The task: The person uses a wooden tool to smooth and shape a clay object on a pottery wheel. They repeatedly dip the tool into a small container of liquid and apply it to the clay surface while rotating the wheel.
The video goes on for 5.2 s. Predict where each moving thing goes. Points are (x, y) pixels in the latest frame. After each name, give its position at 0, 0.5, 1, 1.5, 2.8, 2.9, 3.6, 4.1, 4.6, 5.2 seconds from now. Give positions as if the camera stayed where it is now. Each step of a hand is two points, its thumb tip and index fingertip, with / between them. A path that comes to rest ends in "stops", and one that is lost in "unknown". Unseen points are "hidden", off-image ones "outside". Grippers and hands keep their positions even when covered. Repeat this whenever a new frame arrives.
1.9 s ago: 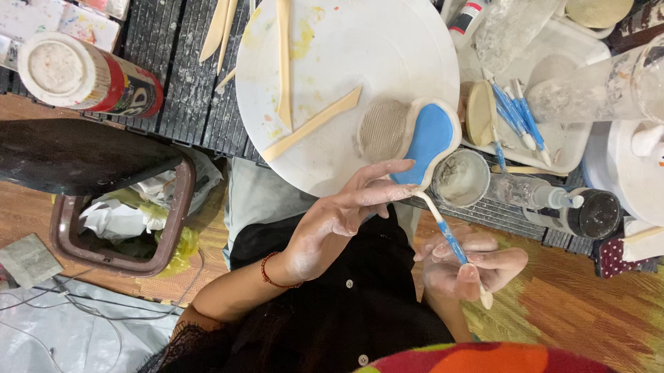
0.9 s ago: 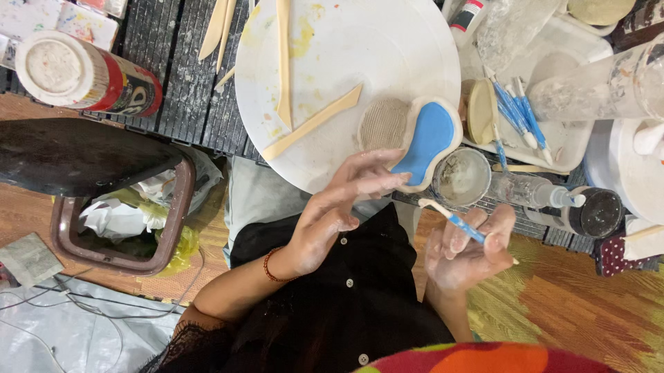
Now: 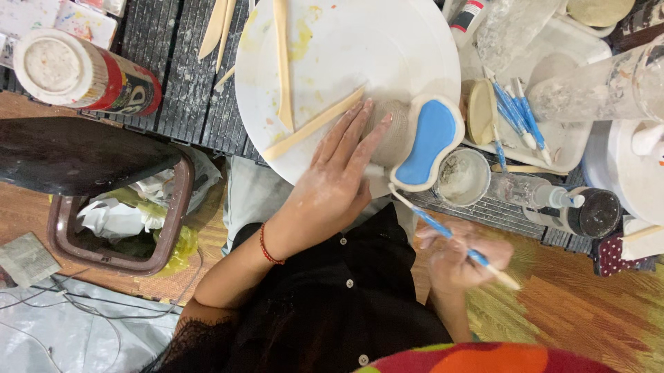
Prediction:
blue-handled sculpting tool: (454, 238) (438, 225) (436, 222) (456, 213) (465, 204) (468, 202) (480, 188) (476, 169) (486, 180) (497, 175)
right hand: (459, 242)/(469, 236) (436, 215)/(422, 226) (440, 213)/(423, 232) (463, 207)/(469, 212) (470, 202)/(479, 194) (473, 205)/(484, 193) (492, 182)/(498, 183) (499, 155)/(488, 169) (508, 173)/(499, 174) (488, 184)/(487, 164)

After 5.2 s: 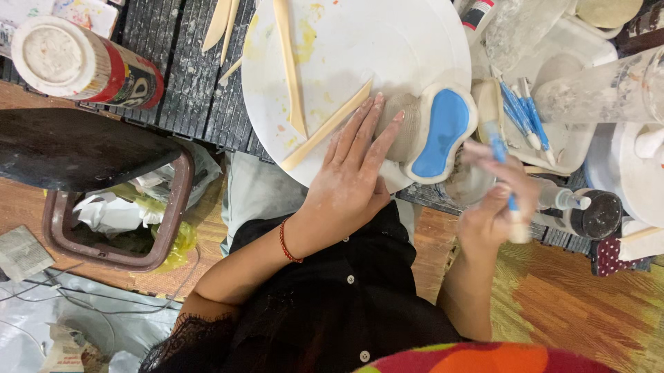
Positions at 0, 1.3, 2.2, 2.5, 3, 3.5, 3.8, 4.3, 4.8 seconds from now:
blue-handled sculpting tool: (505, 176) (482, 139) (513, 235) (517, 238) (514, 235) (510, 236) (509, 234) (505, 232) (500, 240)
clay piece with blue top: (431, 131) (428, 142) stops
left hand: (370, 178)/(397, 113) (388, 199)/(373, 197) (492, 196)/(490, 187) (484, 192)/(480, 179) (483, 193)/(489, 187) (482, 193)/(477, 190) (473, 194)/(494, 185) (476, 189)/(491, 181) (484, 203)/(528, 191)
right hand: (495, 185)/(495, 165) (384, 177)/(443, 161) (523, 286)/(487, 254) (547, 286)/(502, 252) (560, 264)/(514, 263) (555, 262)/(514, 262) (551, 257)/(515, 258) (547, 254)/(510, 255) (544, 262)/(500, 262)

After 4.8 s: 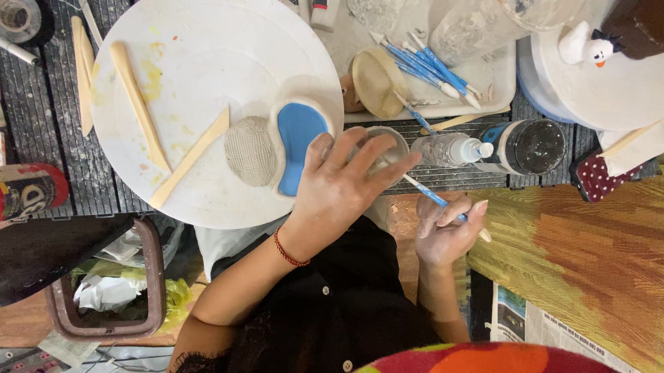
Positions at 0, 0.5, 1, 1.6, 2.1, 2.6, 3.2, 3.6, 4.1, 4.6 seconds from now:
blue-handled sculpting tool: (441, 202) (442, 187) (444, 192) (454, 210) (458, 220) (459, 216) (458, 215) (456, 214) stops
left hand: (379, 179)/(411, 153) (385, 186)/(385, 172) (392, 187)/(395, 173) (401, 180)/(405, 165) (403, 181)/(399, 172) (377, 173)/(382, 158) (372, 173)/(379, 160) (387, 172)/(379, 162) (388, 170)/(395, 152) (401, 180)/(397, 169)
right hand: (490, 209)/(449, 223) (481, 184)/(459, 194) (487, 192)/(457, 193) (499, 231)/(468, 216) (486, 249)/(469, 225) (485, 245)/(469, 222) (483, 246)/(465, 221) (485, 240)/(464, 218) (488, 223)/(474, 216) (489, 218)/(478, 213)

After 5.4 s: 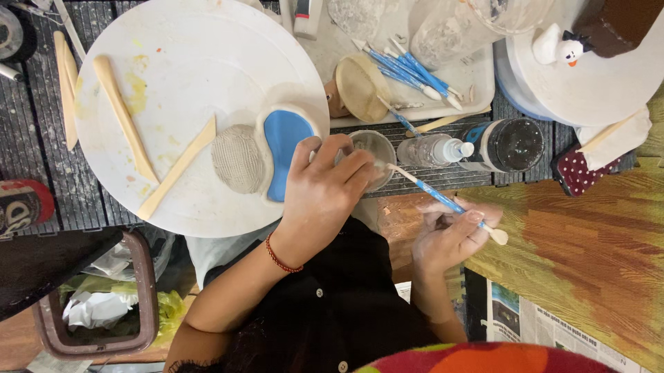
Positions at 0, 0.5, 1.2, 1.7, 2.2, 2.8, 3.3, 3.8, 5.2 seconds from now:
blue-handled sculpting tool: (446, 202) (447, 201) (449, 201) (451, 200) (451, 201) (433, 194) (321, 92) (228, 68) (265, 58)
bunch of blue sculpting tools: (409, 70) (409, 70) (409, 70) (409, 70) (409, 70) (409, 70) (409, 70) (409, 70) (422, 93)
left hand: (372, 179)/(368, 172) (370, 182)/(372, 174) (375, 179)/(366, 166) (373, 183)/(378, 171) (369, 182)/(374, 171) (378, 181)/(365, 178) (266, 157)/(314, 130) (257, 165)/(296, 144) (391, 96)/(391, 95)
right hand: (480, 213)/(467, 210) (482, 217)/(469, 209) (485, 219)/(472, 207) (486, 220)/(472, 206) (485, 229)/(475, 210) (458, 213)/(465, 207) (363, 125)/(351, 105) (279, 121)/(247, 77) (431, 176)/(479, 153)

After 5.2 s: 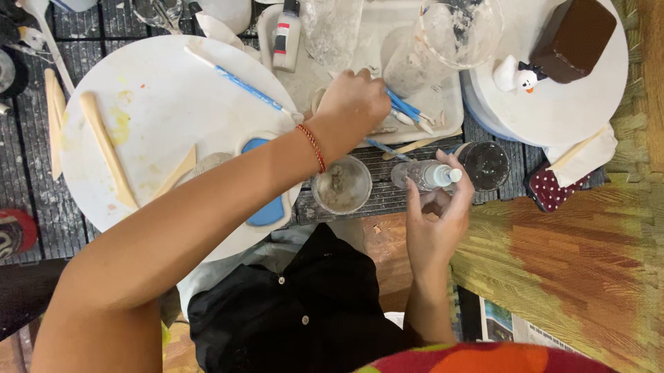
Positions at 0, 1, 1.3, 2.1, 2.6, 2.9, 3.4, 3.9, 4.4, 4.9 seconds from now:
bunch of blue sculpting tools: (399, 106) (393, 102) (403, 107) (391, 100) (400, 102) (400, 102) (404, 105) (397, 101) (398, 104) (387, 97)
left hand: (370, 110)/(370, 109) (372, 100)/(376, 91) (380, 110)/(383, 95) (357, 73)/(367, 65) (369, 91)/(374, 89) (374, 82)/(376, 83) (384, 83)/(383, 87) (381, 97)/(382, 76) (368, 95)/(374, 74) (369, 63)/(372, 64)
right hand: (410, 181)/(451, 156) (405, 182)/(465, 155) (402, 184)/(462, 154) (397, 184)/(453, 154) (396, 185)/(451, 154) (396, 185)/(451, 154) (398, 186)/(453, 154) (400, 185)/(458, 155) (399, 185)/(457, 155) (415, 185)/(483, 173)

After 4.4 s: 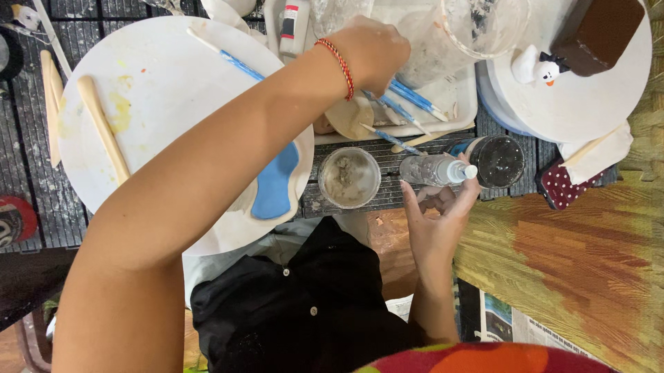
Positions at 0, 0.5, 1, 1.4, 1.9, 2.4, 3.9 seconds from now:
wooden modeling knife: (188, 153) (188, 153) (188, 153) (188, 153) (194, 178) (220, 186) (409, 197)
bunch of blue sculpting tools: (403, 100) (391, 92) stops
left hand: (372, 90)/(379, 69) (375, 57)/(378, 58) (272, 123)/(256, 127) (114, 195)/(95, 169) (134, 214)/(103, 190) (145, 226)/(120, 221) (282, 245)/(225, 160)
right hand: (402, 185)/(464, 156) (419, 186)/(492, 178) (368, 188)/(372, 178) (271, 172)/(262, 164) (197, 192)/(182, 177) (203, 222)/(200, 184) (393, 208)/(392, 199)

